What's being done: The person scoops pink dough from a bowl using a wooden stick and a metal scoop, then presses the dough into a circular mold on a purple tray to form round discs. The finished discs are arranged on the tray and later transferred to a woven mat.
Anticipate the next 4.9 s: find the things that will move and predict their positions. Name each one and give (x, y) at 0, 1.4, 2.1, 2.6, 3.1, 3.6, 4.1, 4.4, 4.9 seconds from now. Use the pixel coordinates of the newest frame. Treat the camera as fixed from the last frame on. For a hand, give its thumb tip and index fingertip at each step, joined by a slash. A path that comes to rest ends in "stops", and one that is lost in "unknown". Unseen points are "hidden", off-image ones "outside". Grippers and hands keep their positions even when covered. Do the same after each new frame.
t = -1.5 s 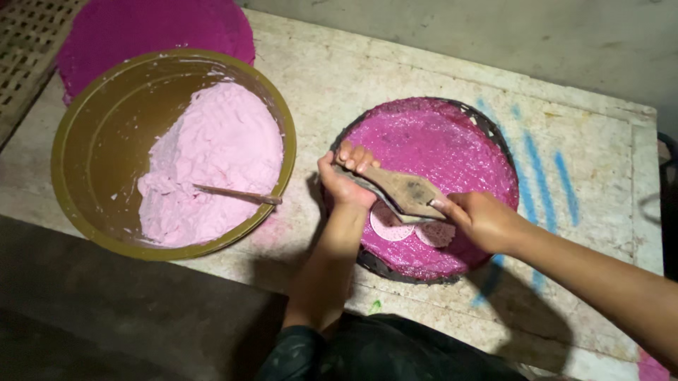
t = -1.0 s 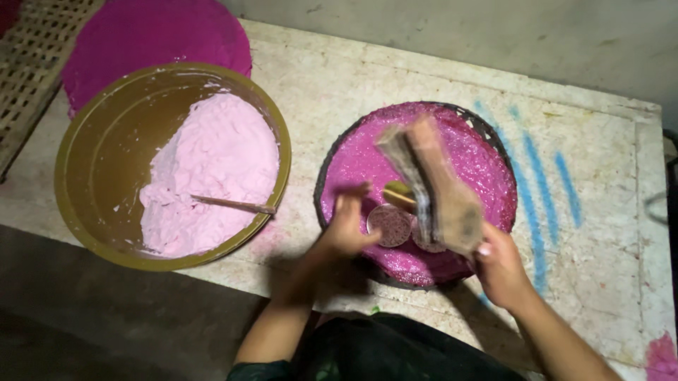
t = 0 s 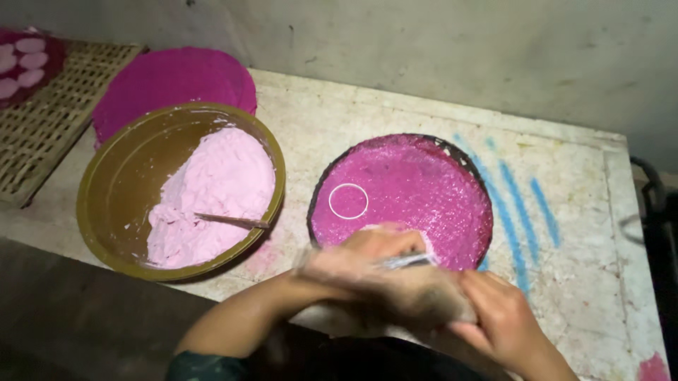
wooden dough press with brass nozzle: (397, 280) (131, 216) (106, 213) (132, 214) (126, 212) (70, 191) (135, 206) (108, 192) (109, 187)
flat wooden stick: (233, 221) (233, 221) (229, 211) (219, 233) (232, 208) (212, 217) (194, 197) (113, 178) (154, 203)
left hand: (402, 280)/(409, 262) (131, 245)/(147, 247) (106, 244)/(124, 238) (131, 249)/(146, 243) (124, 251)/(143, 233) (98, 203)/(87, 184) (147, 221)/(128, 185) (129, 204)/(119, 188) (124, 202)/(99, 181)
right hand: (453, 327)/(467, 284) (167, 168)/(154, 147) (233, 204)/(231, 200) (218, 233)/(214, 212) (242, 215)/(232, 195) (228, 228)/(207, 207) (179, 218)/(148, 201) (170, 212)/(115, 173) (187, 222)/(157, 195)

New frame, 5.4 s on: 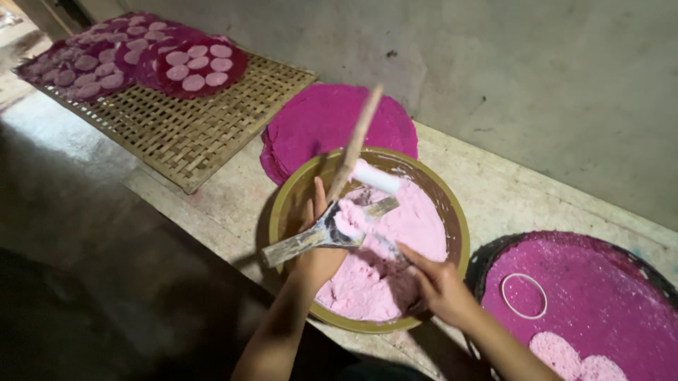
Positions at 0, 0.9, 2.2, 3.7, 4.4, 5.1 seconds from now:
wooden dough press with brass nozzle: (341, 212) (329, 236) (494, 354) outside outside (636, 377)
white ring mold: (523, 295) (523, 295) (523, 295) (523, 295) (537, 322) (549, 328)
flat wooden stick: (394, 250) (465, 254) (355, 241) stops
round purple tray with black rim: (581, 312) (581, 312) (581, 312) (614, 341) (599, 316) (599, 316)
left hand: (352, 232)/(317, 187) (333, 244)/(328, 215) (468, 363)/(478, 335) (522, 361)/(498, 315) (538, 351)/(542, 341) (560, 269)/(612, 262)
right hand: (414, 271)/(400, 242) (456, 270)/(429, 241) outside/(585, 325) outside outside outside

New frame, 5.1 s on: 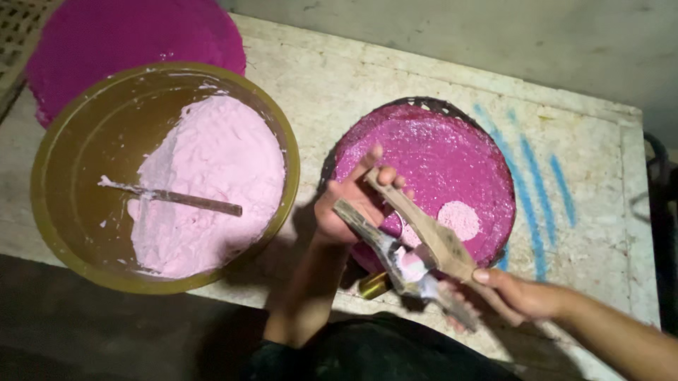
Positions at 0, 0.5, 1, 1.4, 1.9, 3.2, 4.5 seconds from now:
wooden dough press with brass nozzle: (421, 252) (388, 204) (397, 199) (379, 203) (387, 199) (553, 227) (558, 239)
white ring mold: (372, 222) (375, 226) (375, 226) (375, 226) (375, 226) (387, 198) (378, 188)
left hand: (328, 182)/(378, 155) (295, 162)/(307, 157) (313, 162)/(328, 158) (296, 152)/(305, 157) (311, 149)/(321, 151) (391, 230)/(369, 166) (376, 219)/(376, 201)
right hand: (471, 264)/(446, 289) (424, 213)/(435, 241) (429, 212)/(441, 224) (410, 219)/(415, 223) (424, 212)/(422, 223) (577, 284)/(532, 252) (579, 295)/(530, 262)

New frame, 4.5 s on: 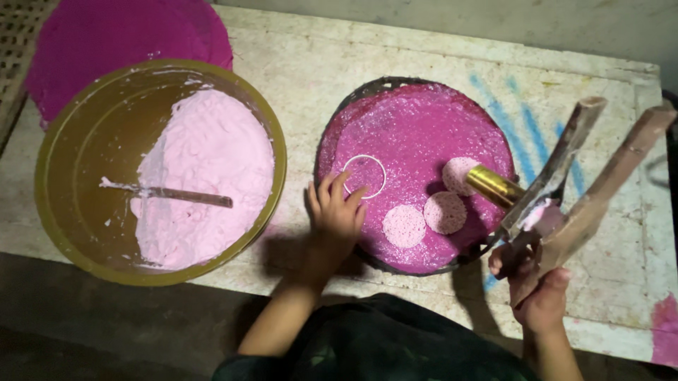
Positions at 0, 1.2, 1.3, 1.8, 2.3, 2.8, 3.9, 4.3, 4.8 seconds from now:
wooden dough press with brass nozzle: (551, 220) (361, 189) (367, 190) (357, 182) (365, 173) (380, 171) (524, 189) (533, 188) outside
white ring mold: (363, 177) (362, 205) (362, 205) (362, 205) (362, 205) (362, 205) (368, 192) (369, 143) (360, 141)
left hand: (365, 209)/(364, 191) (281, 158)/(292, 167) (289, 159)/(302, 169) (280, 144)/(290, 156) (295, 135)/(304, 147) (318, 152)/(345, 149) (374, 223)/(365, 163) (387, 182)/(375, 106) (416, 376)/(422, 362)
right hand: (571, 279)/(523, 246) (386, 190)/(399, 204) (392, 189)/(414, 206) (383, 188)/(393, 191) (397, 175)/(409, 183) (412, 176)/(425, 190) (548, 232)/(502, 227) (546, 244)/(508, 227) outside

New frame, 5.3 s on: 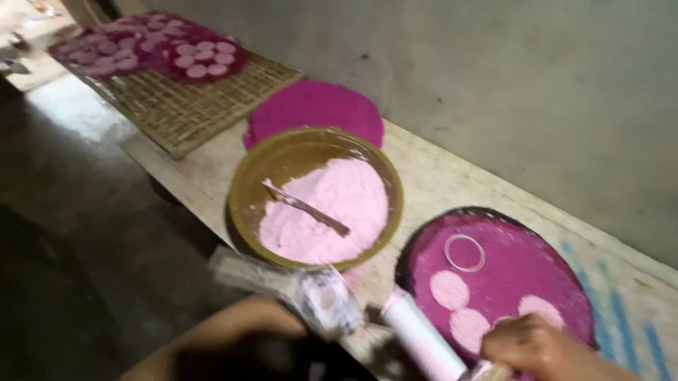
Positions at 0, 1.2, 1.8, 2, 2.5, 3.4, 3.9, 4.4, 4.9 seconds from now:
wooden dough press with brass nozzle: (350, 309) (226, 173) (220, 164) (231, 161) (284, 183) (272, 182) (292, 207) (271, 194) (270, 179)
flat wooden stick: (307, 208) (317, 193) (320, 212) (353, 187) (351, 200) (380, 184) (361, 214) (367, 219) (363, 192)
left hand: (331, 333)/(337, 332) (243, 186)/(232, 176) (238, 183)/(225, 168) (249, 179)/(237, 160) (294, 198)/(291, 175) (277, 192)/(272, 187) (289, 211)/(295, 197) (280, 204)/(278, 173) (275, 190)/(272, 156)
right hand: (495, 376)/(502, 357) (318, 197)/(329, 199) (334, 219)/(312, 199) (352, 193)/(344, 176) (324, 200)/(295, 181) (344, 187)/(322, 164) (320, 214)/(321, 210) (317, 211)/(312, 203) (308, 189)/(290, 174)

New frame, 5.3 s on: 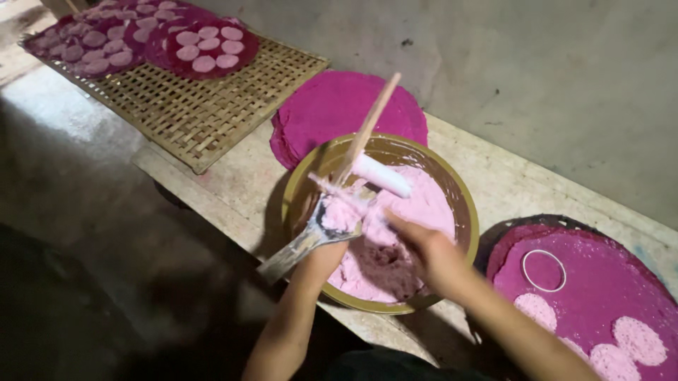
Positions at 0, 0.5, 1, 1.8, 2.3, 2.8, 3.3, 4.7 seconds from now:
wooden dough press with brass nozzle: (339, 201) (342, 193) (343, 180) outside outside outside outside (659, 369)
flat wooden stick: (371, 210) (391, 242) (397, 224) (380, 255) stops
round purple tray with black rim: (588, 305) (588, 305) (588, 305) (588, 305) (588, 305) (567, 316) (605, 316) outside
left hand: (346, 213)/(336, 196) (353, 207)/(306, 164) (343, 220)/(352, 215) outside outside/(647, 365) (504, 286)/(501, 273) (543, 324)/(538, 292) (568, 260)/(636, 257)
right hand: (402, 242)/(380, 205) (402, 254)/(392, 224) (420, 243)/(416, 208) outside outside outside outside outside

